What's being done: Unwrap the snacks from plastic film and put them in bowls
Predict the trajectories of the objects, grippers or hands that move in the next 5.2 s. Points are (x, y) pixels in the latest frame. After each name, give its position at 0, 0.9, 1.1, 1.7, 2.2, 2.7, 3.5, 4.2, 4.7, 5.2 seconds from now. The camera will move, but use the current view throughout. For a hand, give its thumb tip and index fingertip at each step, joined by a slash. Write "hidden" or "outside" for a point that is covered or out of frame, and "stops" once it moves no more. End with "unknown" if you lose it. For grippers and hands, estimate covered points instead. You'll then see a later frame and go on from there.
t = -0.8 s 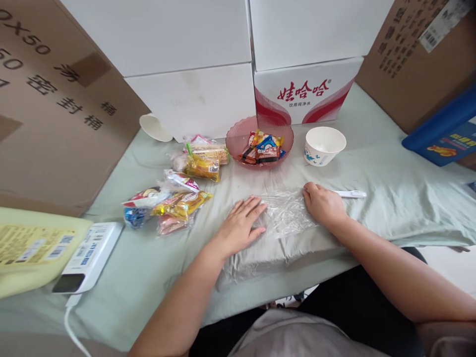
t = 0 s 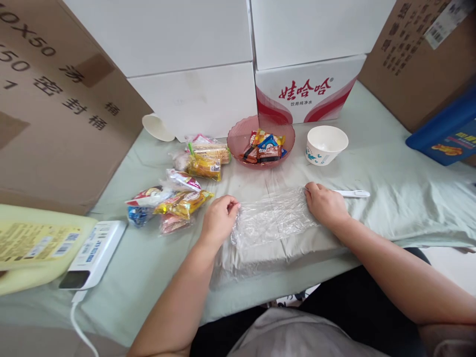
clear plastic film sheet: (271, 218) (272, 215) (274, 213) (272, 216) (275, 214) (270, 211) (284, 208) (272, 219) (271, 220) (276, 225)
left hand: (237, 205)/(237, 206) (236, 206)/(239, 202) (263, 217)/(264, 203) (267, 239)/(262, 204) (240, 241)/(240, 246) (231, 213)/(231, 214) (256, 219)/(257, 209) (295, 256)/(301, 255) (263, 213)/(263, 216) (269, 215)/(272, 212)
right hand: (307, 191)/(310, 191) (307, 192)/(310, 191) (306, 192)/(309, 192) (288, 223)/(284, 197) (321, 227)/(321, 232) (308, 200)/(307, 202) (319, 203)/(317, 191) (303, 235)/(300, 234) (301, 232)/(290, 239) (301, 232)/(287, 236)

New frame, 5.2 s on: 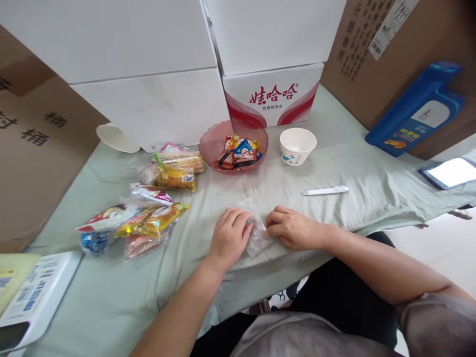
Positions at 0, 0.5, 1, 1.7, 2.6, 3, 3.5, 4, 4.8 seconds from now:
clear plastic film sheet: (257, 230) (258, 233) (260, 242) (260, 237) (262, 221) (255, 223) (293, 141) hidden hidden
clear plastic film sheet: (176, 178) (176, 178) (176, 178) (176, 178) (176, 178) (176, 178) (176, 178) (176, 178) (180, 188)
bunch of yellow snack packets: (176, 178) (176, 178) (176, 178) (176, 178) (176, 178) (176, 178) (176, 178) (176, 178) (180, 188)
left hand: (249, 221)/(251, 217) (253, 223)/(257, 212) (261, 235)/(270, 226) (259, 233)/(268, 225) (257, 228)/(257, 220) (248, 222)/(249, 214) (244, 221)/(246, 213) (245, 221)/(247, 214) (236, 220)/(239, 214)
right hand: (281, 233)/(268, 239) (267, 256)/(264, 250) (265, 262)/(270, 259) (263, 260)/(259, 262) (266, 205)/(270, 204) (260, 230)/(256, 229) (294, 143)/(293, 145) unknown

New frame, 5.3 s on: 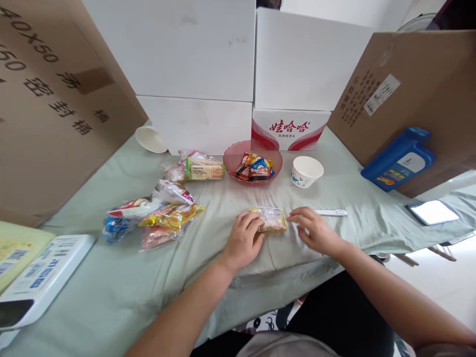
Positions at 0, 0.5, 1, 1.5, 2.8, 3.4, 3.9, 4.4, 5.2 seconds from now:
clear plastic film sheet: (269, 219) (267, 220) (271, 219) (269, 226) (250, 223) (264, 226) (264, 228) (258, 240) (265, 232)
bunch of yellow snack packets: (269, 221) (267, 222) (271, 220) (268, 228) (262, 221) (266, 227) (262, 227) (255, 228) (242, 158)
white utility knife: (329, 212) (319, 213) (310, 213) (319, 216) stops
left hand: (259, 231)/(264, 223) (259, 232)/(260, 224) (261, 228)/(261, 228) (260, 228)/(260, 229) (214, 210)/(206, 213) (257, 228)/(258, 216) (265, 260)/(262, 264) (248, 253)/(245, 216) (247, 261)/(240, 217)
right hand: (302, 226)/(286, 219) (281, 220)/(274, 215) (297, 214)/(293, 211) (283, 221)/(283, 221) (284, 224)/(281, 218) (300, 202)/(301, 203) (285, 218)/(275, 218) (258, 247)/(254, 211) (248, 152)/(249, 153)

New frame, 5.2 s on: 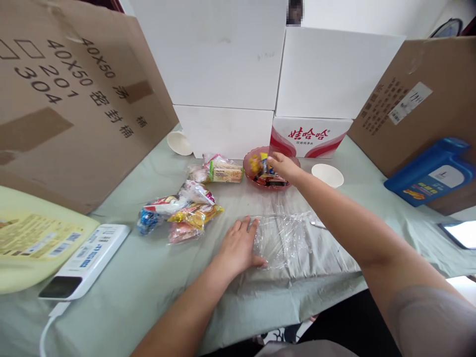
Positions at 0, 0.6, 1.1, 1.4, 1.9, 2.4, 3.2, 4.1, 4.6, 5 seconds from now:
clear plastic film sheet: (281, 238) (270, 240) (287, 241) (281, 241) (284, 236) (278, 253) (268, 237) (269, 244) (279, 246) (273, 238)
left hand: (262, 265)/(256, 221) (268, 237)/(268, 229) (267, 235)/(264, 220) (260, 272)/(259, 263) (255, 254)/(249, 254) (251, 265)/(255, 250) (244, 226)/(241, 220) (237, 228)/(237, 220) (270, 248)/(272, 234) (262, 243)/(264, 224)
right hand: (268, 158)/(268, 158) (275, 271)/(271, 230) (306, 221)/(303, 212) (309, 264)/(307, 257) (319, 250)/(318, 241) (318, 259)/(305, 253) (299, 222)/(295, 219) (300, 223)/(296, 222) (300, 222)/(299, 223) (288, 251)/(281, 230)

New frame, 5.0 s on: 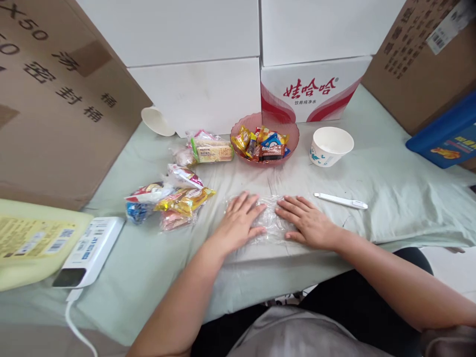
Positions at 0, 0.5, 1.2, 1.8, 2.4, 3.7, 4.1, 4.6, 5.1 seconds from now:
clear plastic film sheet: (271, 218) (259, 218) (264, 218) (281, 212) (276, 219) (279, 214) (283, 214) (273, 225) (277, 221)
left hand: (259, 223)/(261, 204) (232, 243)/(227, 245) (245, 231)/(250, 227) (251, 250)/(256, 247) (234, 229)/(236, 232) (244, 202)/(238, 202) (254, 213)/(253, 206) (300, 258)/(306, 249) (269, 213)/(267, 205)
right hand: (287, 231)/(279, 209) (287, 232)/(278, 207) (286, 234)/(278, 207) (310, 237)/(301, 217) (319, 228)/(316, 234) (314, 205)/(317, 206) (315, 207)/(316, 205) (312, 234)/(308, 234) (303, 239)/(292, 247)

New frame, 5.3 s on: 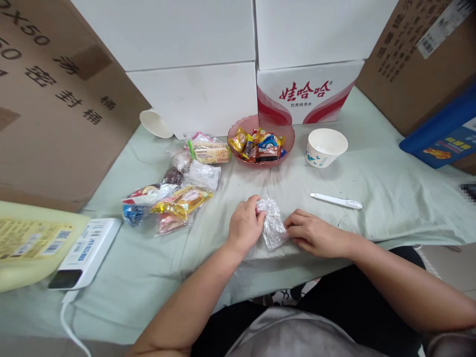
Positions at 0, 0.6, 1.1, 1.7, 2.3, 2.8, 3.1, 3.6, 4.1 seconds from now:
white utility knife: (336, 200) (336, 200) (336, 200) (336, 200) (336, 200) (329, 199) (330, 198) (280, 211) (325, 197)
film-wrapped white and purple snack: (203, 176) (203, 176) (203, 176) (203, 176) (200, 175) (206, 177) (239, 193) (261, 196) (267, 200)
left hand: (262, 211)/(260, 200) (265, 215)/(266, 208) (262, 219)/(273, 211) (269, 228)/(270, 221) (216, 188)/(210, 171) (206, 184)/(210, 174) (235, 196)/(245, 190) (255, 205)/(255, 197) (260, 205)/(260, 193)
right hand: (297, 237)/(285, 240) (282, 251)/(276, 250) (278, 213)/(277, 212) (280, 228)/(272, 227) (312, 177)/(311, 173) (332, 199)/(327, 193) (332, 198)/(327, 193) (287, 208)/(278, 199) (325, 195)/(320, 192)

